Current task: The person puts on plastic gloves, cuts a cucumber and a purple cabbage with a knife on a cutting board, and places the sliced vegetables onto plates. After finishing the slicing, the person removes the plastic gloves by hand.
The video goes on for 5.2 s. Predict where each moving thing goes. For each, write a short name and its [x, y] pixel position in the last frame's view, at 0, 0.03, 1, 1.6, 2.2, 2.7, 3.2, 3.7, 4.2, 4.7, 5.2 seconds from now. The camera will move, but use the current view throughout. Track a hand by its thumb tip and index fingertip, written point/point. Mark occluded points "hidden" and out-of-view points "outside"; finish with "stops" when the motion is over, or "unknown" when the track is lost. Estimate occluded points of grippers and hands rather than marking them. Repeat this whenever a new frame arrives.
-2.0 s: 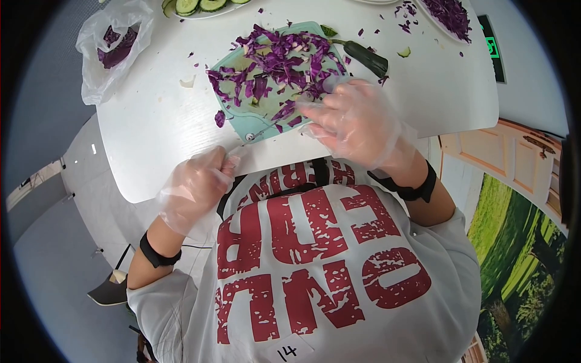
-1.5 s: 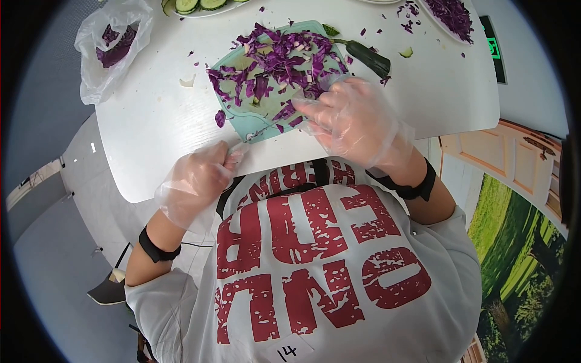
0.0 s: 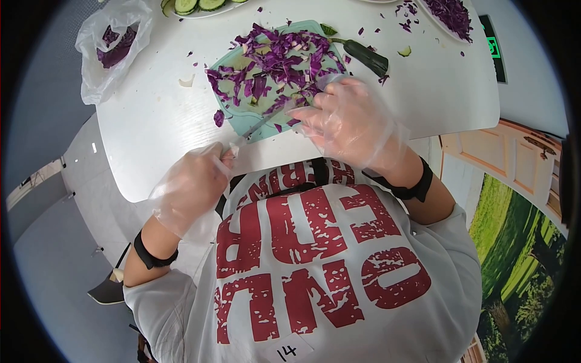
small kitchen knife: [250, 132] [248, 132] [248, 128] [256, 127] [231, 128] [195, 128] [210, 121] [216, 126] stops
left hand: [231, 152]/[218, 164] [230, 152]/[216, 166] [229, 148]/[217, 158] [243, 145]/[227, 157] [220, 148]/[211, 165] [188, 151]/[190, 165] [199, 144]/[197, 160] [207, 147]/[201, 167] [213, 146]/[207, 168] [212, 146]/[206, 164] [213, 148]/[209, 159]
right hand: [310, 129]/[297, 112] [310, 128]/[297, 112] [313, 120]/[306, 102] [305, 124]/[298, 106] [319, 115]/[312, 96] [325, 88]/[320, 62] [294, 88]/[279, 54] [277, 89]/[257, 60] [270, 99]/[246, 69] [270, 102]/[247, 70] [266, 104]/[245, 76]

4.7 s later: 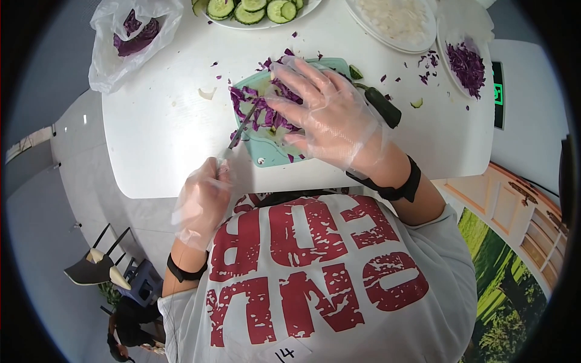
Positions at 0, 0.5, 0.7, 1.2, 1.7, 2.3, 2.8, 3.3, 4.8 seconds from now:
small kitchen knife: [233, 143] [235, 144] [239, 139] [237, 135] [237, 142] [239, 140] [244, 134] [236, 144] [230, 145]
left hand: [225, 164]/[216, 179] [226, 166]/[220, 175] [229, 165]/[223, 174] [228, 155]/[220, 164] [228, 163]/[223, 177] [229, 160]/[223, 173] [236, 151]/[228, 164] [228, 160]/[222, 177] [220, 165]/[215, 181]
right hand: [290, 135]/[275, 100] [286, 137]/[271, 105] [285, 137]/[270, 107] [285, 136]/[272, 107] [288, 140]/[274, 103] [285, 135]/[278, 105] [287, 131]/[276, 105] [287, 135]/[281, 99] [295, 136]/[290, 106]

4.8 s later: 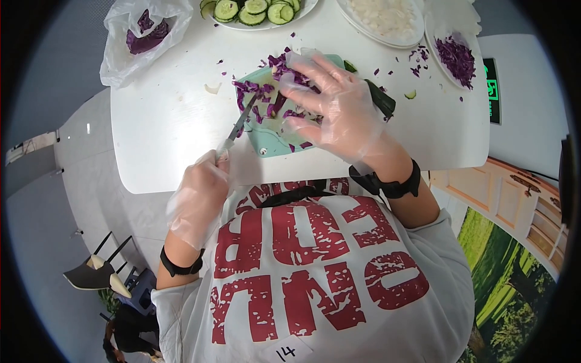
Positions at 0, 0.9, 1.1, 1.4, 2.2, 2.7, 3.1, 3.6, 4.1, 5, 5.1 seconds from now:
small kitchen knife: [233, 135] [241, 151] [228, 139] [225, 141] [247, 134] [252, 129] [252, 128] [251, 133] [250, 127] [259, 116] [258, 117]
left hand: [224, 153]/[218, 172] [231, 167]/[222, 181] [222, 157]/[214, 173] [218, 159]/[215, 176] [245, 160]/[235, 167] [243, 157]/[236, 165] [245, 153]/[237, 160] [245, 162]/[237, 166] [248, 146]/[237, 157] [250, 144]/[246, 143] [253, 144]/[248, 145]
right hand: [295, 122]/[290, 95] [292, 119]/[285, 92] [294, 130]/[286, 104] [293, 136]/[286, 108] unknown

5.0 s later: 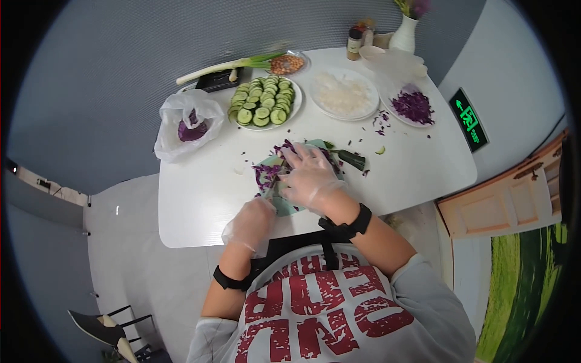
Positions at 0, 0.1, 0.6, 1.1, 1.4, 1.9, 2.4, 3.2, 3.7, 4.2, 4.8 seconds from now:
left hand: [266, 211]/[263, 212] [268, 211]/[265, 213] [269, 210]/[265, 214] [267, 214]/[263, 217] [266, 215]/[263, 217] [268, 211]/[265, 215] [267, 211]/[265, 218] [266, 209]/[260, 217] [269, 205]/[259, 218] [266, 215]/[260, 225] [267, 210]/[261, 224]

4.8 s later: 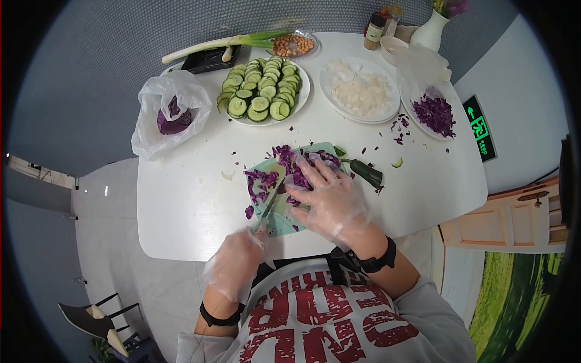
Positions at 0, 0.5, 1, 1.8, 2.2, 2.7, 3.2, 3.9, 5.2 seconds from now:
left hand: [261, 230]/[254, 243] [265, 227]/[255, 241] [264, 229]/[255, 242] [255, 234]/[251, 219] [261, 244]/[257, 217] [259, 243]/[256, 215] [264, 246]/[261, 215] [257, 244]/[249, 215] [267, 243]/[260, 217]

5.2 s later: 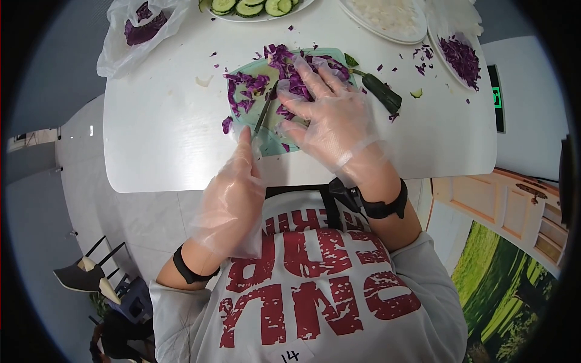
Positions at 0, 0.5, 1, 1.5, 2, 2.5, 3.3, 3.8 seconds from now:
right hand: [289, 124]/[285, 97] [290, 124]/[284, 98] [290, 125]/[284, 98] [289, 125]/[285, 98] [288, 126]/[284, 99] [289, 127]/[285, 98] [291, 122]/[291, 84] [289, 124]/[288, 87]

